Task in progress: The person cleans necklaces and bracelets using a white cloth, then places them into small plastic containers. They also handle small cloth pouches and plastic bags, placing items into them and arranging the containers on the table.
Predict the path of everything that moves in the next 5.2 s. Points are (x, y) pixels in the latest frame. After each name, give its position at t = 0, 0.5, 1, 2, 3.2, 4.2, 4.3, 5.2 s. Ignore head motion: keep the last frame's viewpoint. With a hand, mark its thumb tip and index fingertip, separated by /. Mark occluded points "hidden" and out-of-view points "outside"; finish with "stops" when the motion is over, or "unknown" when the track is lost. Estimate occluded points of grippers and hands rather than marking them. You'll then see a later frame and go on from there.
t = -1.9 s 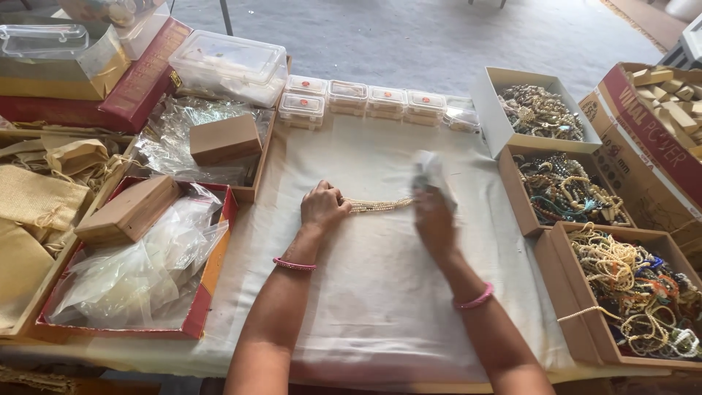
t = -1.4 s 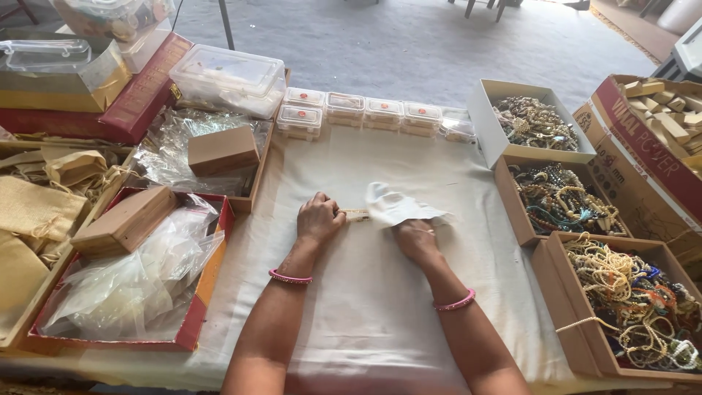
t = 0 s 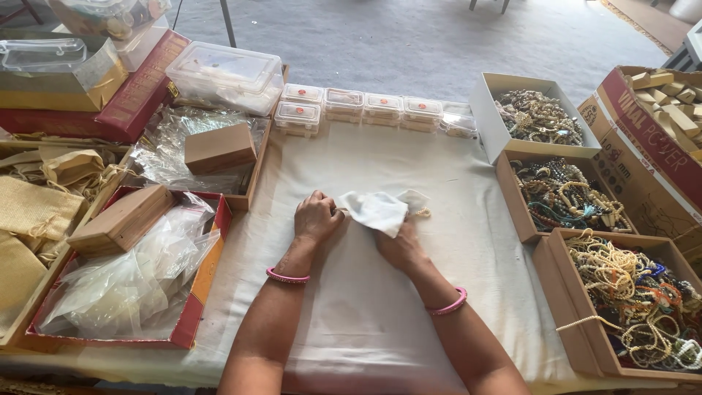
white cloth: (381, 210) (408, 192) (425, 200) (422, 190) (419, 204) (362, 199) (373, 208) (428, 201)
cream beaded necklace: (375, 213) (370, 216) (373, 213) (372, 216) (370, 217) (412, 211) (410, 211) (373, 213)
right hand: (377, 222)/(365, 212) (399, 201)/(396, 193) (409, 207)/(410, 196) (412, 199)/(409, 193) (408, 212)/(401, 203) (368, 224)/(367, 209) (362, 228)/(360, 209) (417, 214)/(410, 208)

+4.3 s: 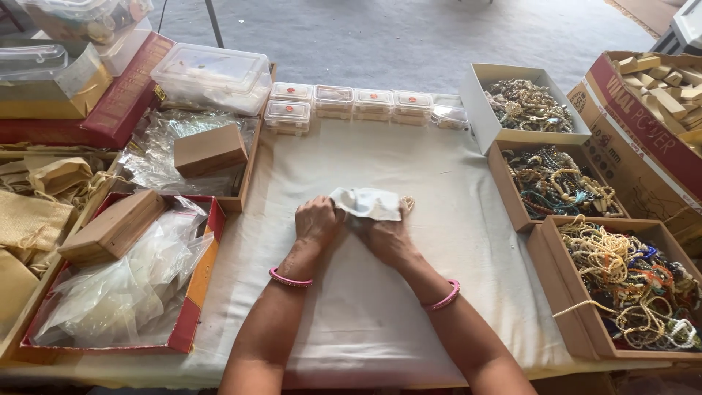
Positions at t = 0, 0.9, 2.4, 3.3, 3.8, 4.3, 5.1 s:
white cloth: (366, 203) (421, 194) (389, 190) (385, 196) (357, 203) (412, 174) (450, 202)
cream beaded necklace: (404, 204) (367, 208) (360, 217) (356, 209) (399, 208) (365, 212) (383, 211)
left hand: (340, 207)/(332, 207) (334, 207)/(335, 206) (336, 214)/(330, 208) (334, 205)/(327, 206) (329, 207)/(323, 206) (335, 210)/(327, 209) (365, 209)/(366, 211)
right hand: (356, 223)/(353, 204) (411, 207)/(404, 201) (387, 198)/(383, 186) (379, 214)/(377, 210) (374, 217)/(360, 205) (400, 194)/(397, 183) (368, 220)/(369, 198)

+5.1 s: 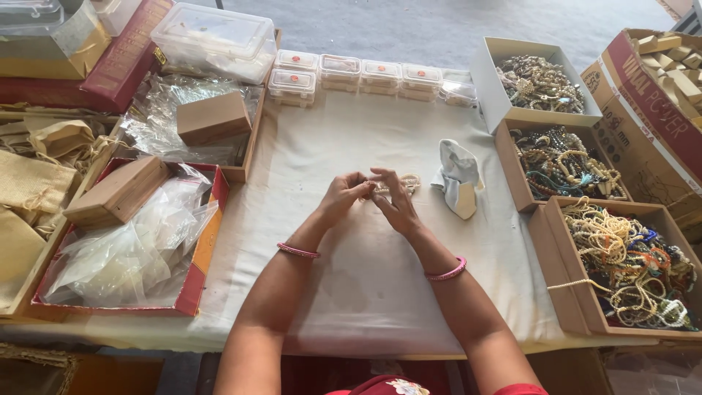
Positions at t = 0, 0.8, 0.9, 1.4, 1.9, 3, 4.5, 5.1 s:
white cloth: (458, 179) (458, 179) (458, 179) (458, 179) (458, 179) (458, 179) (368, 174) (379, 180)
cream beaded necklace: (388, 187) (376, 202) (377, 204) (358, 181) (385, 192) (374, 192) (357, 183) (359, 184)
left hand: (369, 183)/(371, 185) (376, 189)/(377, 187) (374, 189)/(374, 194) (359, 182)/(357, 151) (375, 196)/(379, 194) (372, 196)/(372, 191) (360, 181)/(362, 176) (353, 181)/(355, 165)
right hand: (373, 194)/(374, 172) (380, 182)/(384, 176) (379, 182)/(388, 179) (368, 195)/(371, 186) (391, 180)/(398, 176) (377, 196)/(375, 170) (368, 195)/(362, 180) (378, 194)/(374, 174)

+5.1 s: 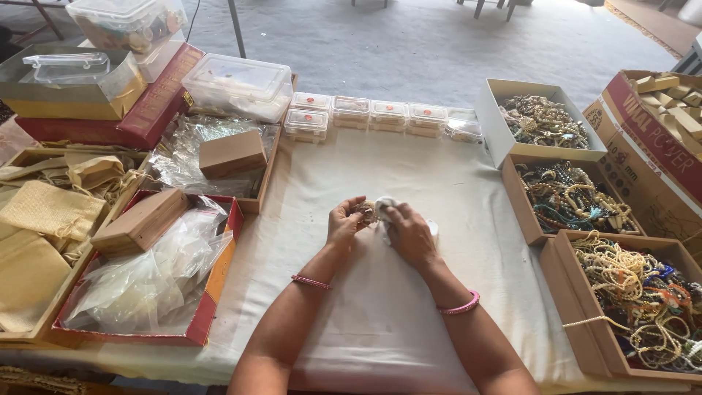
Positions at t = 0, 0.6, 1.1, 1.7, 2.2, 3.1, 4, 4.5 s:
white cloth: (388, 212) (398, 208) (405, 211) (411, 211) (408, 214) (433, 206) (439, 216) (433, 210)
cream beaded necklace: (370, 215) (376, 224) (370, 220) (384, 225) (361, 218) (381, 216) (376, 219) (373, 218)
left hand: (364, 212)/(366, 198) (369, 216)/(373, 206) (370, 216)/(364, 201) (366, 224)/(372, 212) (350, 212)/(344, 208) (347, 216)/(341, 214) stops
right hand: (388, 225)/(384, 206) (392, 220)/(385, 203) (390, 224)/(386, 212) (400, 217)/(397, 204) (393, 225)/(382, 220) (418, 210)/(415, 201) (417, 217)/(414, 215) (414, 217)/(406, 215)

